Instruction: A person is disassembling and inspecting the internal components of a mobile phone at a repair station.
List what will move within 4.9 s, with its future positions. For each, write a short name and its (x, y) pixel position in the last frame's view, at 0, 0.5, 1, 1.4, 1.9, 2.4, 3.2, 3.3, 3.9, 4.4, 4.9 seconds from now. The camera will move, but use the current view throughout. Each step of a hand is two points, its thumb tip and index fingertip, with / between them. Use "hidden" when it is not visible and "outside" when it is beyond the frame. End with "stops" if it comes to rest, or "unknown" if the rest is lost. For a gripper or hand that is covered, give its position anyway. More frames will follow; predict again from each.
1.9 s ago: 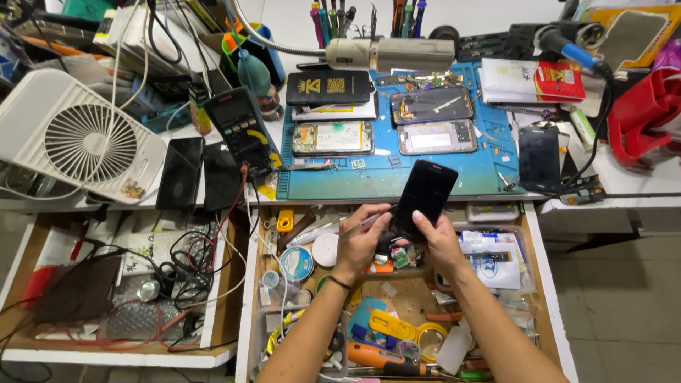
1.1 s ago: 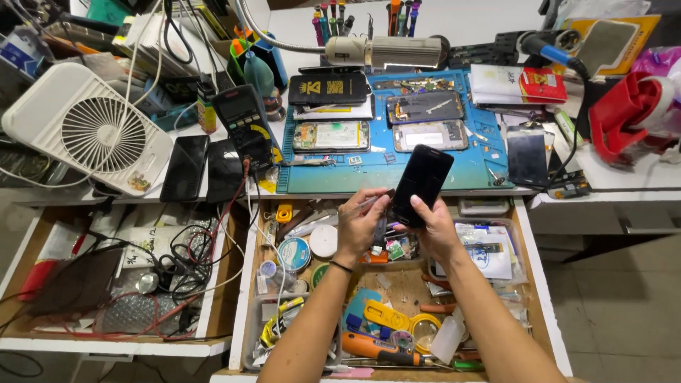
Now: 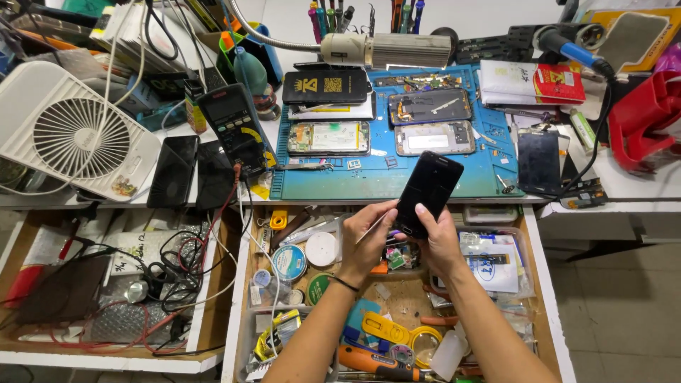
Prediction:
black smartphone: (428, 194) (430, 193) (430, 196) (425, 196) (416, 202) (419, 204) (417, 209) (419, 209) (409, 204) (403, 207) (405, 208)
thin flat metal pry tool with red label: (371, 227) (368, 219) (375, 244) (373, 217) (361, 218) (377, 225) (383, 233) (385, 233) (375, 218) (363, 215) (370, 219)
left hand: (401, 213)/(403, 205) (392, 209)/(390, 198) (397, 212)/(401, 208) (391, 212)/(394, 207) (397, 218)/(389, 213) (408, 224)/(405, 217) (412, 231)/(411, 226) (412, 231)/(411, 225) (398, 218)/(397, 214) (393, 213)/(391, 209) (397, 218)/(394, 211)
right hand: (416, 203)/(417, 202) (418, 204)/(417, 198) (414, 205)/(415, 200) (420, 203)/(422, 203) (417, 202)/(414, 210) (418, 205)/(413, 203) (409, 218)/(411, 202) (410, 219)/(410, 200) (393, 246)/(408, 199) (390, 248)/(402, 198) (393, 250)/(412, 193)

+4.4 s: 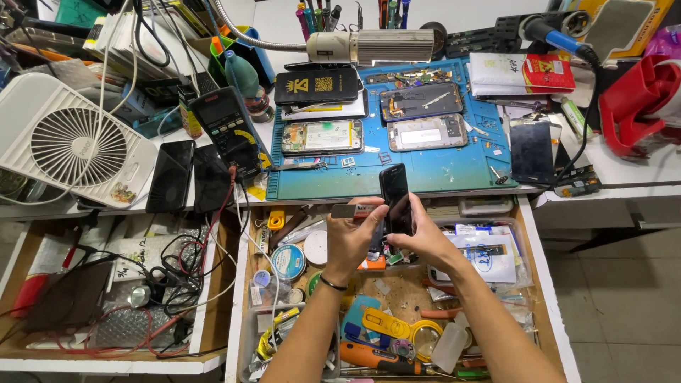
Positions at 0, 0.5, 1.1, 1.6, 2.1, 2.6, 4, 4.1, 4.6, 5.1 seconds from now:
black smartphone: (397, 202) (399, 202) (414, 206) (403, 207) (413, 205) (411, 205) (403, 215) stops
thin flat metal pry tool with red label: (356, 211) (363, 215) (387, 230) (372, 225) (376, 233) (377, 234) (374, 226) (372, 227) (369, 226) (366, 223)
left hand: (386, 208)/(384, 203) (391, 212)/(388, 206) (412, 224)/(413, 221) (395, 208)/(392, 206) (401, 217)/(406, 212) (402, 219)/(409, 214) (396, 214)/(402, 207) (397, 214)/(401, 206) (396, 211)/(399, 203) (390, 207)/(393, 197)
right hand: (386, 243)/(397, 194) (388, 244)/(406, 188) (398, 235)/(430, 178) (396, 242)/(420, 176) (404, 240)/(431, 176) (407, 243)/(425, 181) (400, 241)/(411, 186) (402, 240)/(411, 185) (401, 238)/(409, 186) (391, 229)/(389, 199)

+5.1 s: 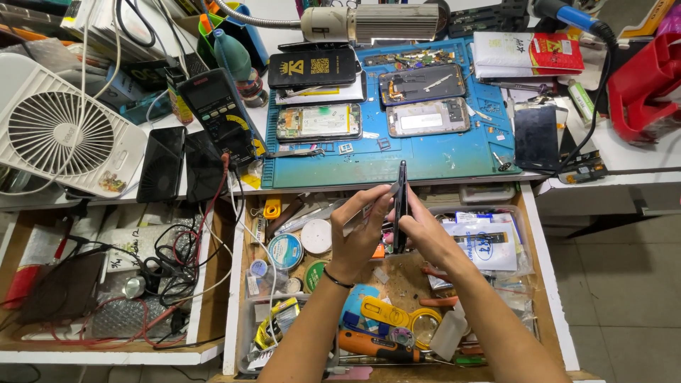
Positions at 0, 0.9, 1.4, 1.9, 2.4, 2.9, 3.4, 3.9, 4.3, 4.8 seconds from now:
black smartphone: (400, 204) (413, 196) (439, 179) (448, 177) (453, 177) (435, 178) (440, 174) (443, 173) (414, 173) (415, 181)
thin flat metal pry tool with red label: (365, 213) (365, 204) (380, 215) (416, 230) (397, 219) (319, 175) stops
left hand: (390, 195)/(393, 185) (378, 193)/(386, 187) (403, 210)/(394, 215) (419, 216)/(419, 210) (421, 216)/(417, 205) (320, 180)/(323, 168) (409, 212)/(417, 204) (406, 207)/(405, 205) (386, 202)/(387, 201) (386, 207)/(390, 208)
right hand: (391, 218)/(389, 187) (397, 206)/(395, 201) (428, 195)/(454, 158) (428, 193)/(482, 161) (431, 191)/(485, 160) (422, 191)/(455, 157) (421, 196)/(465, 160) (410, 198)/(475, 164) (426, 212)/(415, 165) (429, 219)/(414, 165)

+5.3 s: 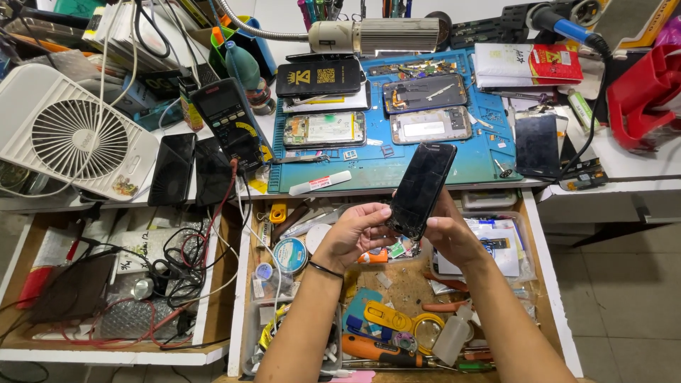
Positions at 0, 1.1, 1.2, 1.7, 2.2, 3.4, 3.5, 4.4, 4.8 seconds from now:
black smartphone: (421, 190) (422, 195) (423, 195) (420, 194) (421, 194) (418, 195) (418, 195) (407, 205) (404, 209)
left hand: (391, 211)/(394, 213) (391, 214)/(393, 220) (391, 213)/(392, 220) (389, 212)/(391, 218) (389, 212)/(389, 217) (389, 213)/(391, 221) (390, 213)/(392, 221) (404, 228)/(395, 196) (402, 226)/(395, 199)
right hand: (430, 222)/(419, 172) (427, 227)/(418, 179) (428, 228)/(416, 177) (427, 227)/(414, 178) (426, 225)/(411, 177) (425, 221)/(414, 180) (426, 220)/(414, 180) (405, 224)/(401, 178) (407, 227)/(393, 190)

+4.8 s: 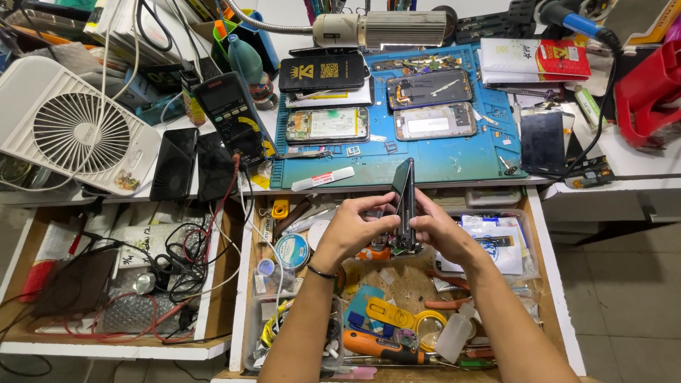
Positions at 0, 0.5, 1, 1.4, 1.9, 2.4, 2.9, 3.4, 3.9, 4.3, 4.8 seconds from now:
black smartphone: (405, 205) (403, 205) (403, 206) (403, 206) (403, 207) (404, 206) (408, 201) (410, 200) (397, 211) (396, 218) (396, 218)
left hand: (403, 222)/(396, 195) (397, 218)/(392, 196) (394, 215)/(390, 195) (389, 213)/(387, 196) (383, 211)/(381, 198) (379, 204)/(377, 195) (368, 193)/(376, 186) (373, 192)/(373, 170) (342, 183)/(355, 192) (351, 191)/(360, 180) (356, 184)/(365, 200)
right hand: (408, 223)/(394, 186) (404, 221)/(400, 183) (409, 221)/(402, 188) (405, 219)/(396, 185) (410, 217)/(396, 187) (410, 211)/(389, 181) (428, 202)/(398, 196) (434, 192)/(396, 201) (425, 206)/(377, 214) (427, 211)/(376, 219) (424, 214)/(376, 223)

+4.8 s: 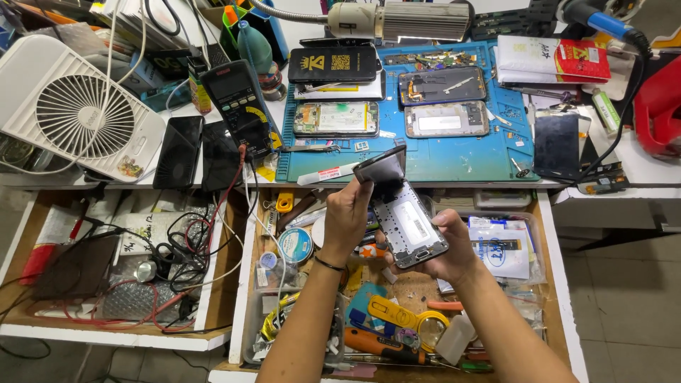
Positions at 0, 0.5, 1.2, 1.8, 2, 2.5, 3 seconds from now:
black smartphone: (405, 218) (424, 236) (423, 242) (425, 245) (426, 249) (424, 249) (436, 227)
left hand: (366, 182)/(374, 198) (393, 196)/(404, 203) (381, 189)/(388, 217) (384, 190)/(392, 216) (390, 197)/(392, 221) (394, 195)/(398, 209) (330, 173)/(329, 157)
right hand: (436, 216)/(385, 222) (441, 198)/(397, 203) (428, 195)/(393, 199) (438, 188)/(390, 212) (435, 191)/(392, 209) (439, 200)/(406, 199) (454, 183)/(406, 190)

